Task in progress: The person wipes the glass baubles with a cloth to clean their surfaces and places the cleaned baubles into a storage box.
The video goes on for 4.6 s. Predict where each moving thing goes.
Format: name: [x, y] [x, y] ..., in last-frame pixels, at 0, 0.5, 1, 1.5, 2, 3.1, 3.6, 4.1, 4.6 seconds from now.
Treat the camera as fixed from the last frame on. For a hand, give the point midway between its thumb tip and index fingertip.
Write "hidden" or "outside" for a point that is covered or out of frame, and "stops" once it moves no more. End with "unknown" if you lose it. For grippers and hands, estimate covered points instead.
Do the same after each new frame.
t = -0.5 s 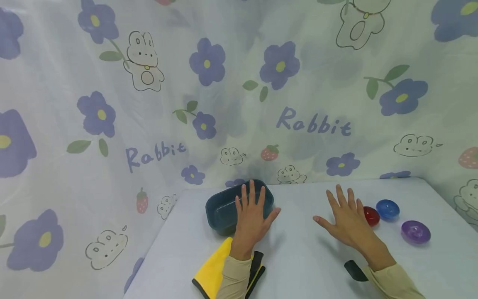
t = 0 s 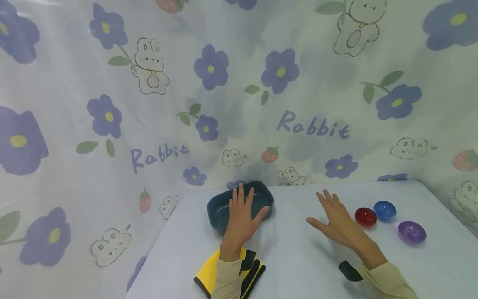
dark teal storage box: [236, 208] [236, 208] [240, 208] [240, 207] [243, 207] [252, 208] [260, 207] [269, 207] [277, 209]
left hand: [252, 200] [218, 204] [209, 211] [211, 218] [218, 220] [226, 219] [233, 218] [239, 218] [246, 219]
right hand: [306, 208] [289, 195] [279, 195] [267, 200] [263, 205] [271, 208] [280, 209] [288, 211] [297, 214]

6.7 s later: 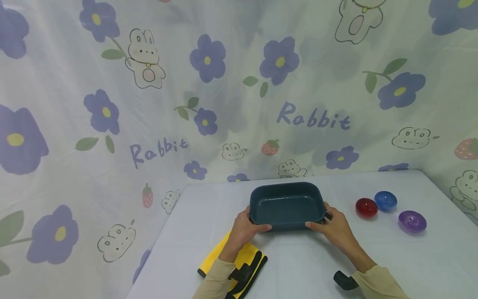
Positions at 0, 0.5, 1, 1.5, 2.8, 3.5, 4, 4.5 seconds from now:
yellow cloth with black trim: [244, 261] [244, 261] [244, 261] [236, 262] [237, 259] [237, 252] [233, 236] [239, 222]
left hand: [255, 219] [228, 220] [213, 238] [212, 249] [217, 253] [221, 242] [222, 226] [227, 212]

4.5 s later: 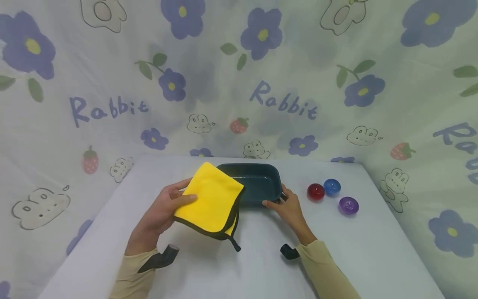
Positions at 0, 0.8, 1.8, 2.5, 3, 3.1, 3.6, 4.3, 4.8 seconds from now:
yellow cloth with black trim: [211, 200] [224, 191] [227, 193] [225, 193] [225, 193] [224, 192] [224, 193] [222, 189] [216, 184]
purple glass bauble: [348, 206] [348, 206] [348, 206] [348, 206] [349, 207] [349, 207] [345, 206] [340, 205] [318, 197]
left hand: [190, 189] [205, 180] [207, 181] [207, 181] [207, 181] [206, 181] [207, 181] [204, 178] [199, 174]
right hand: [265, 193] [266, 195] [320, 184] [353, 200] [350, 209] [349, 209] [343, 205] [338, 207] [314, 198]

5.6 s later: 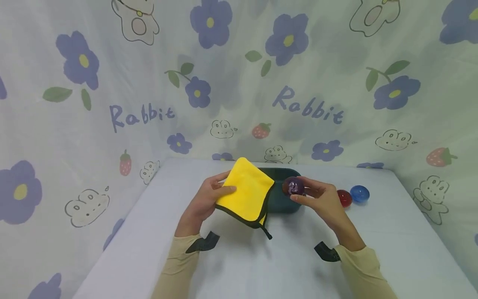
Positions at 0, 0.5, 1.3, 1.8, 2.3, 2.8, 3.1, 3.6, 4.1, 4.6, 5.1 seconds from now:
yellow cloth with black trim: [246, 192] [249, 193] [250, 193] [254, 190] [254, 189] [255, 191] stops
purple glass bauble: [293, 187] [274, 192] [269, 195] [269, 194] [268, 193] [265, 195] [264, 197] [266, 196] [268, 194] stops
left hand: [228, 180] [234, 182] [240, 184] [247, 187] [246, 189] [246, 192] [247, 194] [247, 195] [248, 198] [248, 199] [248, 195]
right hand: [288, 187] [267, 192] [262, 195] [262, 194] [261, 194] [257, 196] [255, 198] [259, 197] stops

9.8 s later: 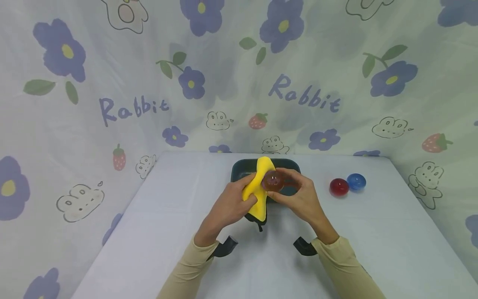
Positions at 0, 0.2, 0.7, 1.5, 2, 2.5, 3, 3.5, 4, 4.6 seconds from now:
purple glass bauble: [273, 181] [273, 181] [273, 184] [269, 192] [269, 186] [273, 183] [278, 180] [278, 183] [274, 186] [268, 190]
right hand: [265, 183] [265, 183] [263, 186] [256, 194] [260, 189] [265, 184] [268, 182] [267, 184] [263, 189] [257, 193]

